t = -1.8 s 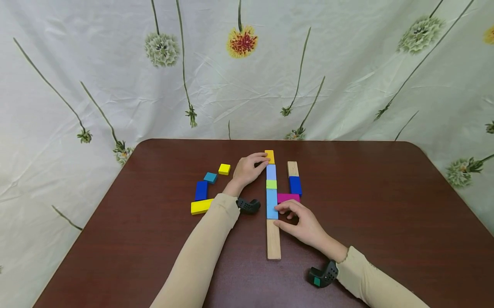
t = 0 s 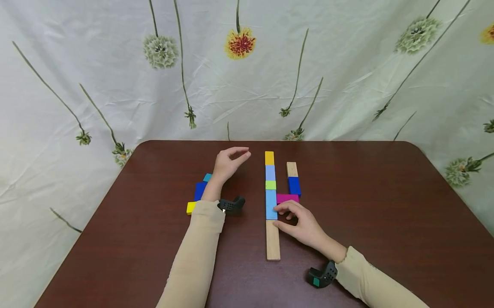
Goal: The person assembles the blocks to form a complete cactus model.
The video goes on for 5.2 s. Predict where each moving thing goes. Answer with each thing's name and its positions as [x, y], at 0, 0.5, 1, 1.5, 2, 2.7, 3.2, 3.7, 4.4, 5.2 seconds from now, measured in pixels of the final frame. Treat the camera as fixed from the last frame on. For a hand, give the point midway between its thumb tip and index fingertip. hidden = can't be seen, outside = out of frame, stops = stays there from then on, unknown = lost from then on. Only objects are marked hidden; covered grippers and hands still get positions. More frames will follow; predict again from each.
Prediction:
small yellow cube: [224, 170] [224, 170] [224, 170] [226, 170] [243, 157] [254, 157] [256, 149] [258, 148] stops
left hand: [239, 151] [219, 155] [215, 165] [215, 168] [233, 159] [244, 157] [245, 151] [247, 148] stops

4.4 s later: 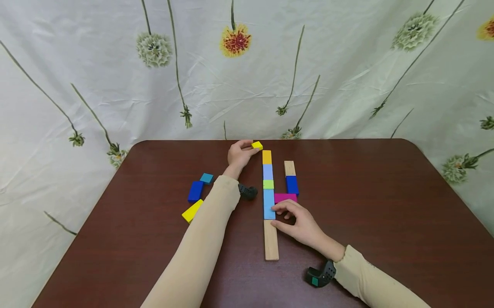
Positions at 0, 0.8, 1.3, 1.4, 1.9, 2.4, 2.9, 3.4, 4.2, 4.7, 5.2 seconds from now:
left hand: [246, 145] [245, 145] [247, 146] [247, 146] [250, 147] [251, 148] [253, 148] [253, 147] [246, 155] [227, 168] [196, 192]

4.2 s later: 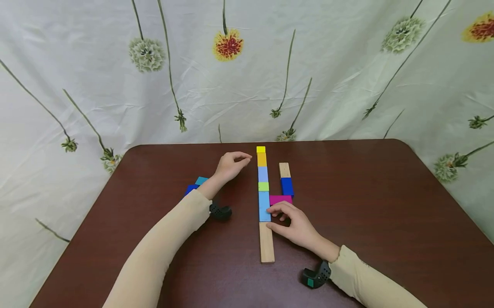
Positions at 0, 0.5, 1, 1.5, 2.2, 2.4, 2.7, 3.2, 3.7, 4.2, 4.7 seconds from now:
long yellow block: [189, 215] [189, 215] [189, 215] [190, 213] [200, 208] [208, 202] [219, 193] [233, 182] [243, 178] [246, 177] [247, 176]
left hand: [240, 158] [222, 171] [191, 196] [182, 214] [189, 209] [196, 202] [207, 193] [222, 181] [231, 176] stops

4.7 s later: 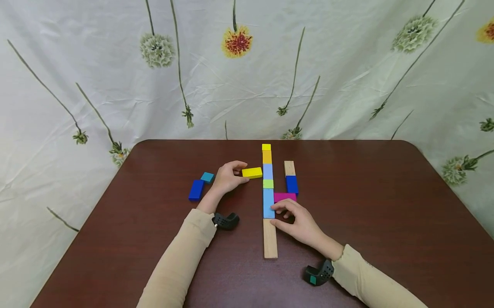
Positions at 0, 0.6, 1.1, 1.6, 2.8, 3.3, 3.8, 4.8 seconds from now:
dark blue rectangular block: [197, 190] [197, 190] [197, 190] [197, 190] [197, 190] [195, 190] [196, 189] [211, 164]
left hand: [238, 171] [237, 172] [238, 171] [221, 163] [185, 186] [186, 186] [186, 186] [200, 163]

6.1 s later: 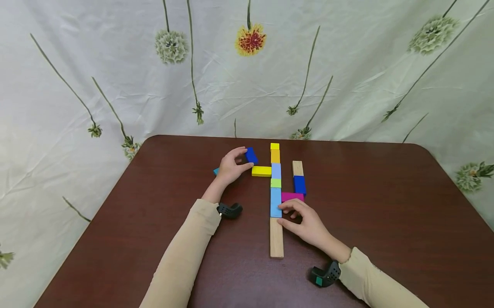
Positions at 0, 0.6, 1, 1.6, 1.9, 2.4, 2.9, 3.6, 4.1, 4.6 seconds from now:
left hand: [240, 156] [242, 155] [242, 154] [243, 155] [244, 156] [245, 158] [245, 158] [232, 151] [219, 157] [214, 166]

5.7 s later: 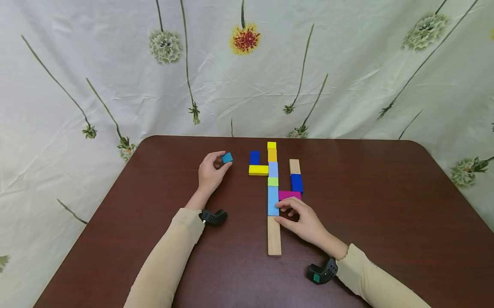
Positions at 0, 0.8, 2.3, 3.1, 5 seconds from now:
small teal cube: [227, 158] [242, 149] [248, 147] [255, 147] [256, 147]
left hand: [219, 157] [234, 148] [235, 144] [242, 146] [244, 146]

